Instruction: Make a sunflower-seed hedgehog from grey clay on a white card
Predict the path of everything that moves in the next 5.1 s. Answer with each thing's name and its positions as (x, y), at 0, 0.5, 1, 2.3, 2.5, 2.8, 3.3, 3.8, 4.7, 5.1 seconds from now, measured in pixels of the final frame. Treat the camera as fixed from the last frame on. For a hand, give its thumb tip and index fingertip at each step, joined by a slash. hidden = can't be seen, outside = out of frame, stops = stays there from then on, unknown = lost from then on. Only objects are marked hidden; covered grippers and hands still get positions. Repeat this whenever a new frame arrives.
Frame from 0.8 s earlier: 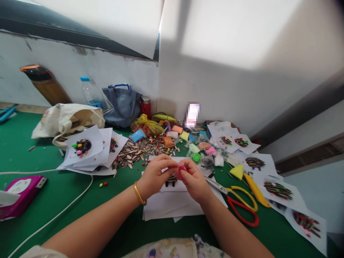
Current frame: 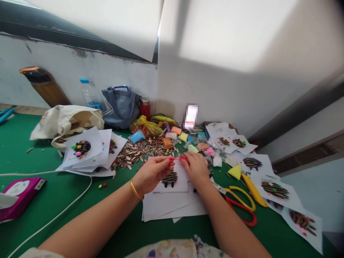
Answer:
small red clay piece: (171, 160) (172, 168) (161, 168) hidden hidden hidden hidden (154, 183) (162, 182) (177, 170)
left hand: (172, 160)/(174, 159) (169, 158)/(176, 169) (162, 154)/(183, 166) (148, 147)/(170, 150) (146, 148)/(168, 148) (146, 148)/(168, 146) (147, 149)/(169, 149) (147, 149)/(169, 148) (151, 150)/(172, 152) (180, 169)/(178, 173)
right hand: (184, 159)/(184, 154) (176, 170)/(172, 165) (163, 160)/(162, 166) (155, 203)/(153, 175) (156, 207)/(151, 178) (159, 205)/(152, 179) (158, 209)/(151, 184) (162, 201)/(152, 185) (167, 183)/(167, 166) (181, 170)/(185, 153)

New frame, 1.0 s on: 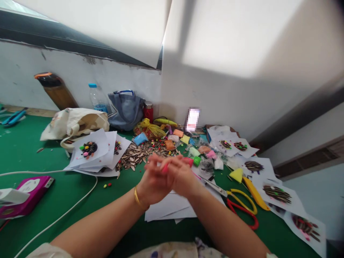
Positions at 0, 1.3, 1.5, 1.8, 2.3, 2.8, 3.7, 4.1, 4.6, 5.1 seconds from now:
small red clay piece: (165, 169) hidden hidden hidden hidden (159, 183) (166, 182) (180, 171) stops
left hand: (166, 156)/(186, 167) (153, 149)/(173, 152) (151, 149)/(172, 150) (151, 149)/(171, 148) (152, 151)/(172, 150) (151, 150)/(172, 150) (155, 151)/(175, 154) (183, 170)/(181, 174) (182, 167)/(181, 176) (181, 166)/(179, 174)
right hand: (167, 161)/(167, 167) (159, 202)/(158, 175) (160, 205)/(156, 178) (163, 204)/(157, 179) (162, 207)/(155, 184) (166, 200)/(156, 185) (170, 183)/(171, 167) (184, 172)/(188, 155) (181, 171)/(178, 171) (181, 170)/(179, 169)

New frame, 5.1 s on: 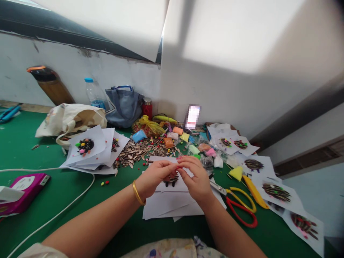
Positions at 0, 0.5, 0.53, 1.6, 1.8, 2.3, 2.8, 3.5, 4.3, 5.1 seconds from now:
small red clay piece: (177, 168) (177, 168) (177, 169) (178, 168) (173, 166) (169, 154) (167, 153) (164, 149) (166, 152) (158, 149)
small red clay ball: hidden hidden hidden hidden (182, 164) (158, 179) hidden hidden (161, 177) (171, 176)
left hand: (179, 164)/(177, 172) (181, 168)/(176, 175) (181, 168)/(176, 175) (181, 167)/(179, 169) (175, 159)/(174, 161) (153, 149)/(171, 151) (147, 146)/(169, 148) (146, 146)/(165, 146) (149, 146)/(168, 148) (146, 144)/(159, 145)
right hand: (180, 168)/(177, 167) (179, 171)/(175, 170) (179, 172)/(175, 171) (179, 168)/(176, 169) (185, 167)/(181, 166) (161, 189)/(155, 179) (155, 202)/(156, 173) (159, 197)/(157, 174) (164, 188)/(160, 175) (173, 177)/(171, 177)

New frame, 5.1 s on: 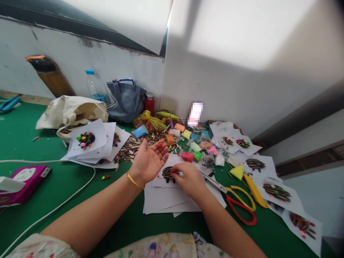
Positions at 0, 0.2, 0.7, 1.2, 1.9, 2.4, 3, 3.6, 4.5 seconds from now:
small red clay piece: (160, 145) (161, 145) (161, 146) (169, 153) (160, 172) (160, 171) (160, 169) (160, 173) (161, 170)
left hand: (147, 140)/(161, 141) (149, 140)/(162, 142) (149, 140)/(162, 142) (168, 152)/(171, 153) (155, 144)/(173, 147) (151, 144)/(170, 146) (151, 143)/(170, 145) (151, 143)/(171, 144) (153, 144)/(173, 146)
right hand: (173, 173)/(172, 174) (171, 174)/(170, 173) (170, 174)/(169, 173) (183, 162)/(178, 159) (163, 181)/(158, 171) (158, 190)/(158, 166) (160, 188)/(160, 166) (161, 189)/(159, 171) (163, 187)/(162, 167)

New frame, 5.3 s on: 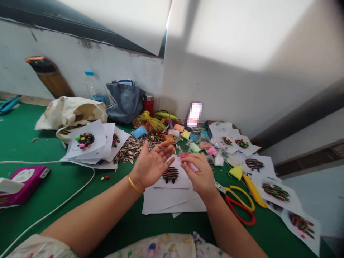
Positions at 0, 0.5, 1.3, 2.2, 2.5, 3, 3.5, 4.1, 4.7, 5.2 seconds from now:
small red clay piece: (182, 162) (175, 170) (172, 170) stops
bag of bright green clay: (196, 157) (196, 157) (196, 157) (196, 157) (196, 157) (197, 156) (182, 161) (179, 164) (180, 167) (182, 167)
left hand: (149, 141)/(166, 143) (149, 140)/(164, 142) (149, 140)/(164, 142) (150, 141)/(164, 143) (150, 141)/(164, 143) (152, 141)/(164, 144) (176, 159)/(176, 155) (174, 164)/(177, 164) (175, 167)/(173, 172) (176, 167)/(174, 171)
right hand: (183, 164)/(182, 162) (176, 172)/(174, 170) (175, 170)/(174, 171) (173, 170)/(174, 172) (173, 170)/(173, 171) (195, 159)/(198, 152) (182, 165)/(181, 156) (181, 167)/(176, 160) (180, 170)/(175, 158) (179, 169)/(177, 159)

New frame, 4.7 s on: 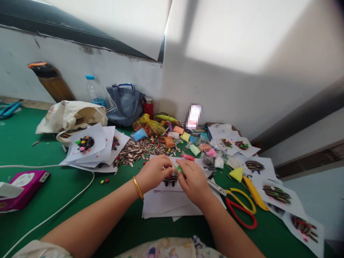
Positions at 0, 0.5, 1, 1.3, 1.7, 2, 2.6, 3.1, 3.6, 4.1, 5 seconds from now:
bag of bright green clay: (180, 170) (181, 170) (180, 171) (180, 172) (177, 173) (181, 174) (190, 167) (196, 159) (197, 164) stops
small green clay ball: hidden hidden hidden hidden hidden hidden (172, 161) (174, 163) (176, 175) (163, 179) (159, 179)
left hand: (175, 169)/(173, 174) (176, 170)/(173, 174) (174, 169)/(170, 176) (174, 171)/(170, 176) (174, 173)/(170, 177) (175, 172)/(174, 172) (174, 163)/(175, 164) (176, 161)/(176, 157) (164, 149)/(177, 157) (154, 149)/(169, 152) (153, 149)/(170, 151)
right hand: (180, 173)/(175, 160) (179, 172)/(177, 161) (179, 172)/(175, 163) (176, 174)/(175, 168) (177, 174)/(175, 174) (178, 173)/(177, 174) (185, 167)/(184, 163) (196, 159)/(194, 152) (176, 176)/(174, 176) (166, 181)/(161, 170) (159, 195)/(157, 176)

